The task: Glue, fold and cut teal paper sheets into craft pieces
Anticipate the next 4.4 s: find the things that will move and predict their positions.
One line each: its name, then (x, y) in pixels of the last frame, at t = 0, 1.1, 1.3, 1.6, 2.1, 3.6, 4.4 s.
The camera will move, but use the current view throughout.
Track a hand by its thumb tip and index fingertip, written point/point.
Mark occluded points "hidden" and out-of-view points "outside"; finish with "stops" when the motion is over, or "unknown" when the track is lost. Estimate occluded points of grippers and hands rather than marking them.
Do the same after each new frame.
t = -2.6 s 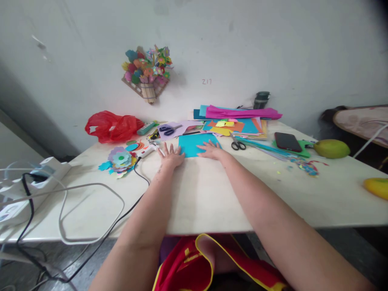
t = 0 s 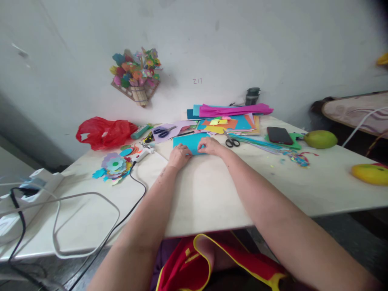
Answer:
left hand: (190, 155)/(192, 156) (190, 156)/(190, 156) (189, 156)/(189, 157) (190, 155)/(189, 156) (189, 154)/(188, 156) (191, 154)/(190, 150) (191, 154)/(190, 147)
right hand: (199, 151)/(198, 151) (197, 154)/(196, 154) (197, 154)/(197, 154) (196, 154)/(197, 154) (197, 155)/(198, 155) (199, 155)/(202, 155) (203, 153)/(207, 154)

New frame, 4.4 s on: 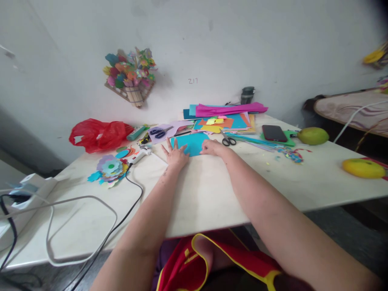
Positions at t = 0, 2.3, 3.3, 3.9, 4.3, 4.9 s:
left hand: (188, 154)/(188, 147) (207, 159)/(205, 153) (211, 160)/(207, 153) (211, 160)/(206, 153) (210, 161)/(205, 153) (183, 154)/(181, 154)

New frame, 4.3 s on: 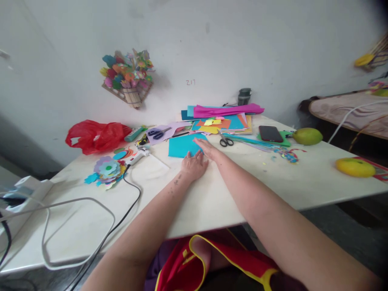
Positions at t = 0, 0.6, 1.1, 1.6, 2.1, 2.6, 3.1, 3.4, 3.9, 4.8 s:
left hand: (208, 161)/(203, 153) (181, 155)/(179, 155) (181, 159)/(178, 160) (180, 159)/(177, 161) (180, 159)/(176, 162) (178, 154)/(173, 146) (184, 156)/(178, 147) (183, 156)/(177, 148) (176, 158)/(170, 151) (198, 162)/(193, 153)

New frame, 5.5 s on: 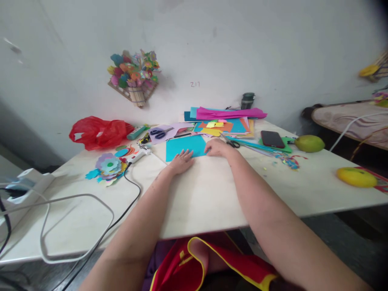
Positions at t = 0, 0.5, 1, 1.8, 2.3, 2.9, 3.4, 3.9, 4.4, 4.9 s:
left hand: (194, 160)/(193, 152) (187, 158)/(190, 150) (189, 158)/(190, 155) (188, 157)/(188, 158) (187, 157)/(187, 158) (187, 157)/(186, 157) (187, 156)/(185, 158) (189, 155)/(188, 151) (189, 155)/(189, 152) (190, 156)/(198, 153)
right hand: (208, 154)/(205, 153) (198, 155)/(198, 155) (196, 155)/(199, 156) (196, 156)/(195, 156) (195, 156)/(195, 156) (193, 155)/(196, 156) (192, 155)/(196, 156) (192, 155)/(196, 156) (201, 155)/(204, 155) (205, 153)/(208, 154)

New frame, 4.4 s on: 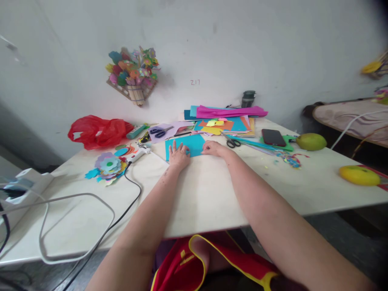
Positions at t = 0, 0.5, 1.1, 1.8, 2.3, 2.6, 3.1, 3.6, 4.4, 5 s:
left hand: (189, 154)/(189, 151) (190, 155)/(199, 152) (191, 158)/(202, 155) (206, 160)/(204, 153) (209, 160)/(204, 154) stops
right hand: (202, 153)/(204, 153) (205, 152)/(208, 153) (208, 151)/(212, 151) (208, 151)/(211, 138) unknown

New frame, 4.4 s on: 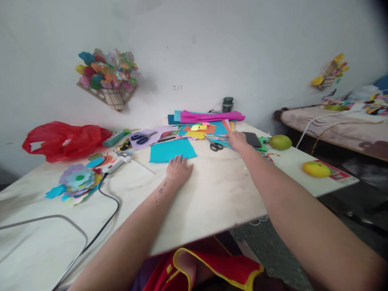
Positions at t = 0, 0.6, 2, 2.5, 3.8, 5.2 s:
left hand: (192, 165)/(186, 158) (192, 166)/(186, 159) (163, 165)/(160, 165) (162, 167)/(159, 166) (161, 167)/(157, 169) (167, 162)/(156, 153)
right hand: (228, 138)/(226, 138) (225, 139)/(222, 138) (174, 162)/(175, 161) (172, 162)/(175, 162) (171, 162)/(175, 163) (168, 164)/(170, 153)

